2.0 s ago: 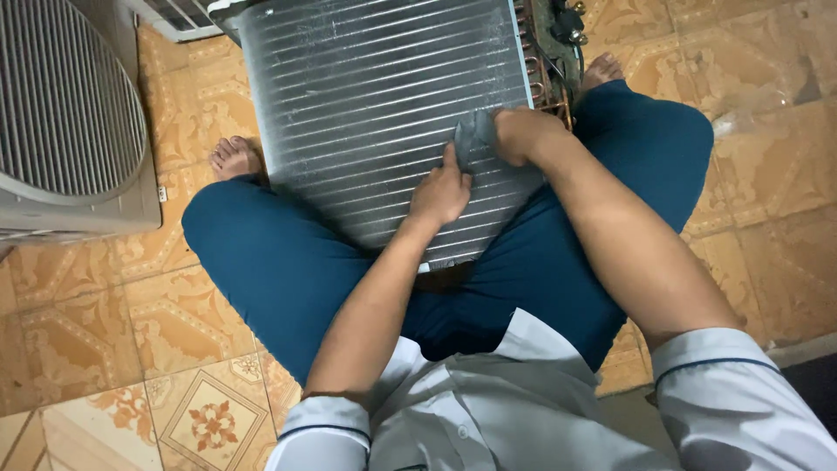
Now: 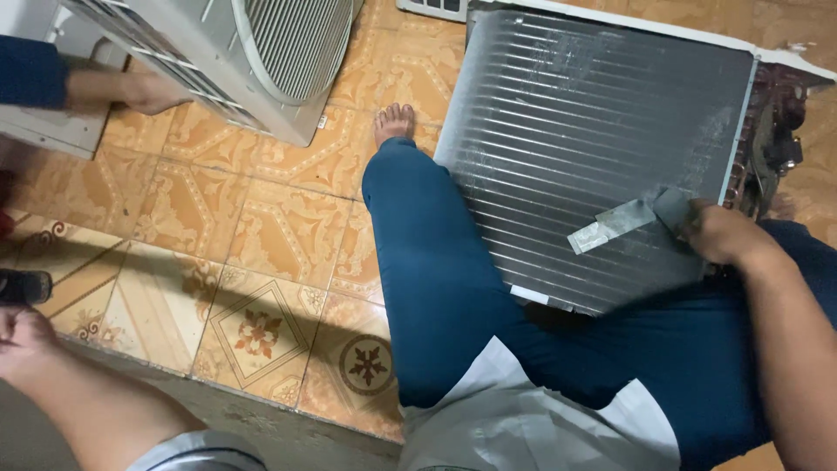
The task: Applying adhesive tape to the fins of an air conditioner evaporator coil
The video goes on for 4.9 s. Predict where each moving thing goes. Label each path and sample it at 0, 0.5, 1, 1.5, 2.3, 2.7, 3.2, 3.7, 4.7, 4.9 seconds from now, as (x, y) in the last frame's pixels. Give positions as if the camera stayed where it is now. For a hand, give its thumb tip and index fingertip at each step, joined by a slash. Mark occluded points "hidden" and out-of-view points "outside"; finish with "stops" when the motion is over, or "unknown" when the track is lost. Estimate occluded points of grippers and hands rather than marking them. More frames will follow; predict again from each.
wide grey metal plate: (675, 212) (678, 216) (671, 222) (665, 220) (662, 211) (648, 224) (670, 213) (671, 220) (651, 211) (644, 218)
narrow silver metal strip: (611, 225) (611, 225) (611, 225) (611, 225) (628, 200) (614, 201) (626, 208) (625, 215) (619, 195) (621, 193)
thin dark metal tweezers: hidden hidden (611, 180) (611, 207) (610, 205) (599, 204) (602, 203) (591, 199) (607, 192) (613, 196)
right hand: (689, 232)/(696, 210) (687, 236)/(693, 217) (681, 240)/(686, 231) (689, 241)/(685, 240) (698, 237)/(682, 224) (672, 252)/(676, 256) (700, 238)/(705, 233) (706, 234)/(701, 231) (670, 226)/(682, 222) (673, 241)/(675, 237)

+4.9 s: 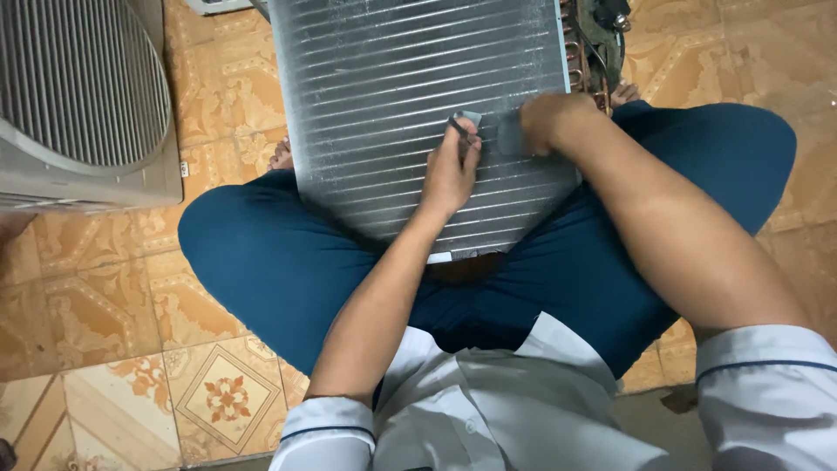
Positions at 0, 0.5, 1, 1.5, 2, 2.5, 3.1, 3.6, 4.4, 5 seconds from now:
wide grey metal plate: (514, 136) (508, 144) (506, 144) (507, 145) (503, 144) stops
right hand: (547, 148)/(550, 142) (540, 148)/(543, 150) (539, 145)/(539, 147) (542, 146)/(543, 153) (536, 148)/(537, 149) stops

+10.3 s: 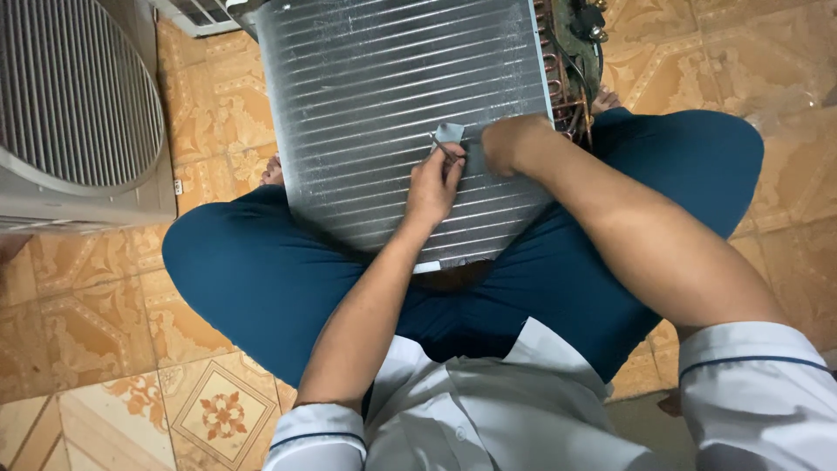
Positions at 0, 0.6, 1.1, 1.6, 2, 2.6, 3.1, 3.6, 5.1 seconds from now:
thin dark metal tweezers: (447, 153) (445, 151) (440, 152) (433, 154) (437, 155) (441, 156) (439, 153) (440, 149) (425, 155)
left hand: (461, 167)/(463, 156) (458, 167)/(464, 154) (455, 169)/(458, 156) (453, 167)/(455, 160) (452, 166)/(453, 157) (453, 176)/(458, 160) (454, 168)/(458, 160) (459, 165)/(457, 155) (441, 183)/(421, 180)

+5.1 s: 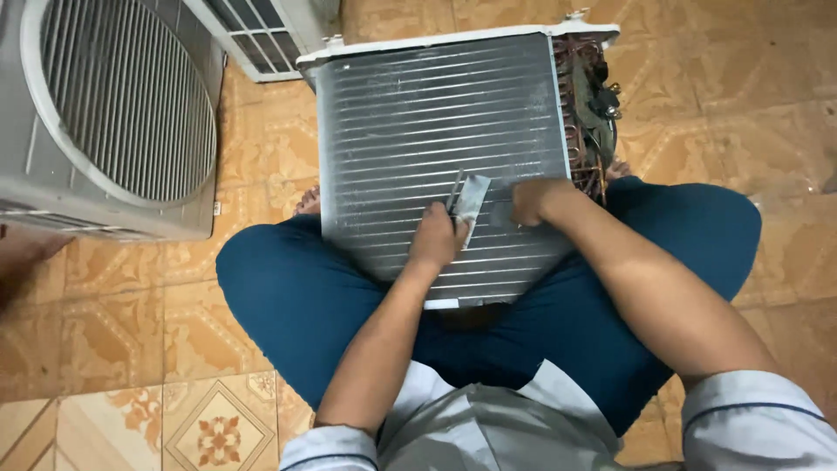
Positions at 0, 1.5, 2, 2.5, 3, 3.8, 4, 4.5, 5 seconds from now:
wide grey metal plate: (510, 209) (480, 180) (451, 206) (454, 210) (450, 210) stops
thin dark metal tweezers: (454, 195) (405, 183) (406, 187) (409, 187) (408, 183) (410, 186) (411, 185) stops
left hand: (466, 222)/(447, 218) (416, 204)/(415, 196) (419, 203)/(421, 194) (421, 206)/(426, 199) (423, 206)/(425, 199) (425, 207)/(427, 200) stops
right hand: (523, 212)/(533, 220) (499, 185)/(495, 174) (463, 210)/(472, 201) (462, 212)/(477, 211) (464, 215)/(475, 212) stops

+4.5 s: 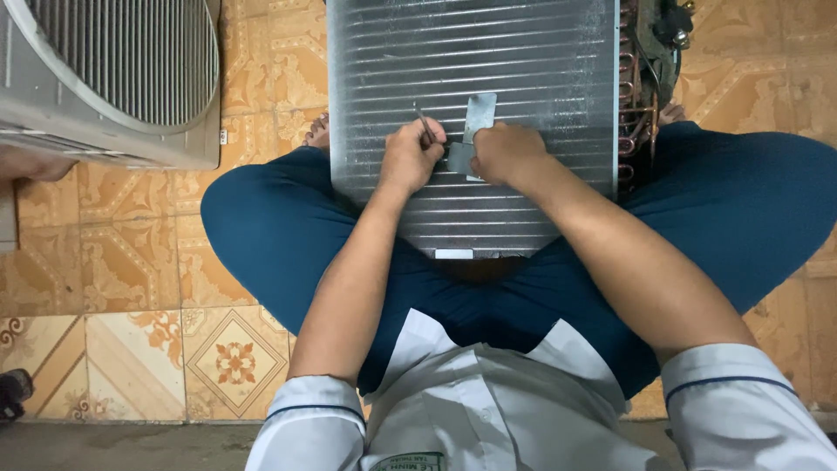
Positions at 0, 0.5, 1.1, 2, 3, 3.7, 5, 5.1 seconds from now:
wide grey metal plate: (464, 158) (461, 158) (464, 161) (535, 106) (533, 128) (534, 61) (503, 84) (526, 77)
narrow silver metal strip: (479, 135) (479, 135) (479, 135) (479, 135) (479, 135) (461, 98) (454, 106) (458, 107)
thin dark metal tweezers: (426, 127) (432, 128) (438, 130) hidden (406, 162) (414, 205) stops
left hand: (439, 153)/(443, 145) (441, 152)/(448, 141) (446, 148)/(448, 142) (456, 162)/(453, 155) (475, 164)/(447, 165) (431, 117)/(438, 118) stops
right hand: (476, 162)/(492, 164) (474, 162)/(489, 160) (476, 166)/(491, 164) (544, 113)/(567, 111) (536, 158)/(564, 125) (543, 80)/(536, 76) (523, 96)/(522, 101) (553, 87)/(565, 87)

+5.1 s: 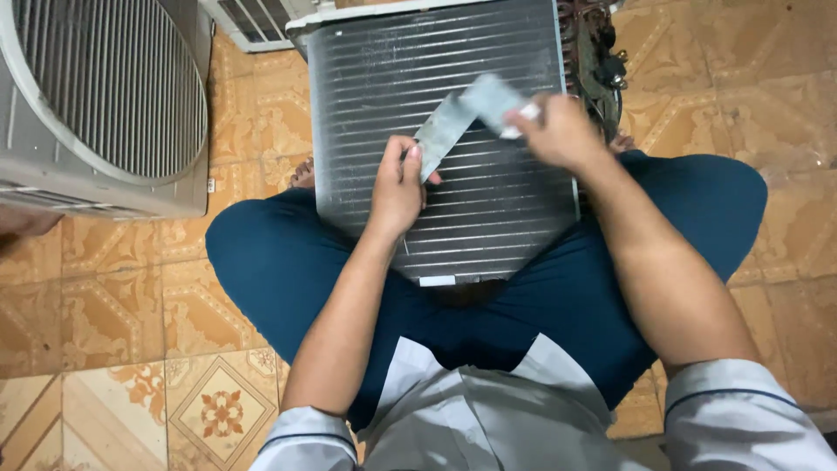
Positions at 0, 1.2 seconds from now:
wide grey metal plate: (501, 106) (482, 101)
left hand: (413, 147)/(422, 151) (425, 159)/(421, 147)
right hand: (525, 115)/(537, 114) (498, 114)/(502, 115)

